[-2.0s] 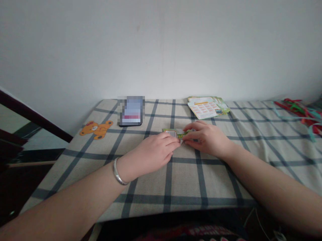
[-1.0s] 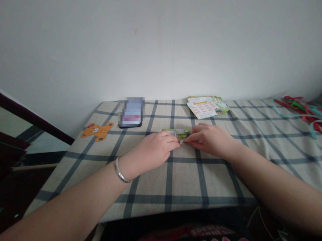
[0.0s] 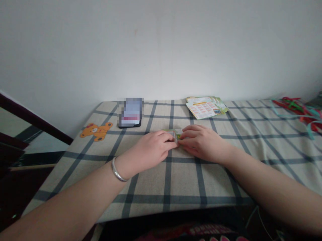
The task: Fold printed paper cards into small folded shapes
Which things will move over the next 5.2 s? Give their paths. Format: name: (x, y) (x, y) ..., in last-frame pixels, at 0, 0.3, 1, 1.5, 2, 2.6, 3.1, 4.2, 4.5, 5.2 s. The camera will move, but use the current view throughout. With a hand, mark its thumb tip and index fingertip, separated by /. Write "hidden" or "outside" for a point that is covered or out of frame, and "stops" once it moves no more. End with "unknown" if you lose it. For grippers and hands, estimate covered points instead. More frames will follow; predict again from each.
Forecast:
folded printed paper card: (177, 136) (177, 136) (176, 136) (176, 136) (176, 136) (177, 136) (177, 136) (173, 144) (173, 148) (172, 150)
left hand: (168, 149)/(177, 147) (167, 148)/(176, 147) (156, 138)/(166, 136) (158, 138)/(163, 135) (168, 148)/(178, 142) (171, 150)/(179, 144) (171, 148)/(176, 144) (164, 143)/(173, 142) (164, 143)/(173, 145) (167, 145)/(169, 147)
right hand: (185, 146)/(181, 145) (185, 147)/(181, 147) (187, 138)/(190, 141) (188, 137)/(189, 136) (186, 137)/(182, 133) (185, 139)/(181, 128) (185, 139)/(180, 129) (183, 143)/(180, 140) (182, 146)/(177, 144) (180, 151)/(180, 151)

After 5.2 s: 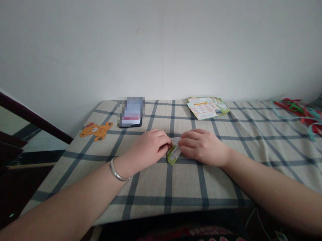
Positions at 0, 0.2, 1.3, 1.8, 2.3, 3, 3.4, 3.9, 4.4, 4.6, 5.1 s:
folded printed paper card: (174, 151) (174, 150) (172, 147) (173, 146) (173, 147) (173, 147) (173, 147) (173, 147) (176, 143) stops
left hand: (168, 145)/(170, 147) (171, 148)/(172, 148) (170, 157)/(171, 147) (171, 153)/(170, 148) (171, 151)/(169, 148) (172, 147)/(167, 148) (171, 146)/(166, 149) (170, 146)/(167, 147) (169, 146)/(174, 144) (168, 148)/(175, 146) (169, 149)/(173, 147)
right hand: (182, 152)/(182, 152) (182, 152)/(184, 151) (178, 154)/(177, 152) (180, 152)/(178, 150) (180, 150)/(181, 151) (179, 146)/(179, 147) (177, 145)/(179, 146) (178, 145)/(179, 146) (181, 141)/(183, 142) (181, 141)/(183, 142) (183, 145)/(178, 147)

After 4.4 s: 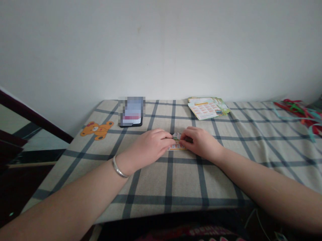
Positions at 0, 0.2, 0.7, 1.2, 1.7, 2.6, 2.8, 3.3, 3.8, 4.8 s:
left hand: (169, 145)/(175, 144) (169, 148)/(175, 145) (169, 149)/(173, 147) (168, 150)/(173, 147) (167, 150)/(174, 147) (158, 147)/(166, 148) (157, 147)/(163, 150) (162, 146)/(163, 146) (166, 145)/(172, 136) (170, 147)/(172, 131)
right hand: (181, 141)/(183, 142) (181, 141)/(183, 142) (184, 145)/(178, 146) (185, 144)/(178, 145) (192, 143)/(188, 146) (198, 142)/(193, 146) (199, 142)/(193, 145) (194, 139)/(192, 139) (186, 143)/(184, 140) (183, 145)/(180, 145)

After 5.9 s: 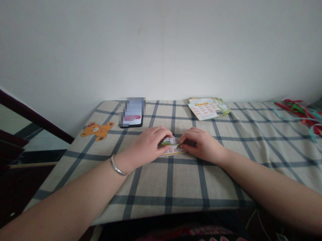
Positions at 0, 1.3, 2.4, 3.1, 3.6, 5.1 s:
left hand: (168, 145)/(172, 139) (168, 143)/(170, 143) (172, 144)/(173, 145) (171, 143)/(172, 144) (171, 146)/(171, 146) (171, 147)/(173, 149)

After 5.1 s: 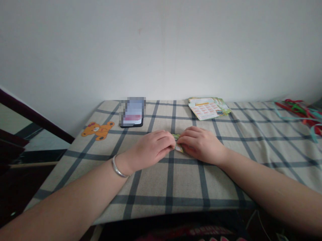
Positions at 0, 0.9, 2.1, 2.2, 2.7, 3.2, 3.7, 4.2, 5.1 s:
left hand: (171, 147)/(173, 149) (163, 142)/(169, 146) (170, 153)/(169, 147) (170, 154)/(169, 147) (170, 150)/(170, 147) (172, 148)/(171, 147) (174, 145)/(170, 145) (174, 144)/(169, 145) (172, 146)/(175, 146)
right hand: (183, 147)/(178, 144) (183, 149)/(182, 149) (186, 152)/(187, 151) (188, 152)/(189, 152) (190, 149)/(193, 151) (184, 147)/(186, 148) (183, 144)/(187, 146) (180, 143)/(183, 143) (183, 140)/(187, 141)

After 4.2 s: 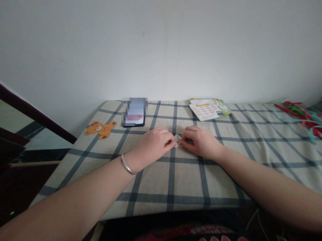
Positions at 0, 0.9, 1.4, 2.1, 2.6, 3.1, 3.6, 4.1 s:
left hand: (175, 144)/(171, 144) (173, 146)/(176, 145) (172, 150)/(180, 147) (171, 150)/(179, 147) (176, 154)/(181, 147) (171, 149)/(176, 148) (166, 149)/(170, 152) (165, 144)/(168, 148)
right hand: (181, 142)/(185, 143) (185, 140)/(188, 141) (186, 140)/(186, 140) (187, 145)/(181, 146) (194, 145)/(185, 146) (201, 142)/(193, 145) (203, 142)/(197, 145) (195, 143)/(191, 137)

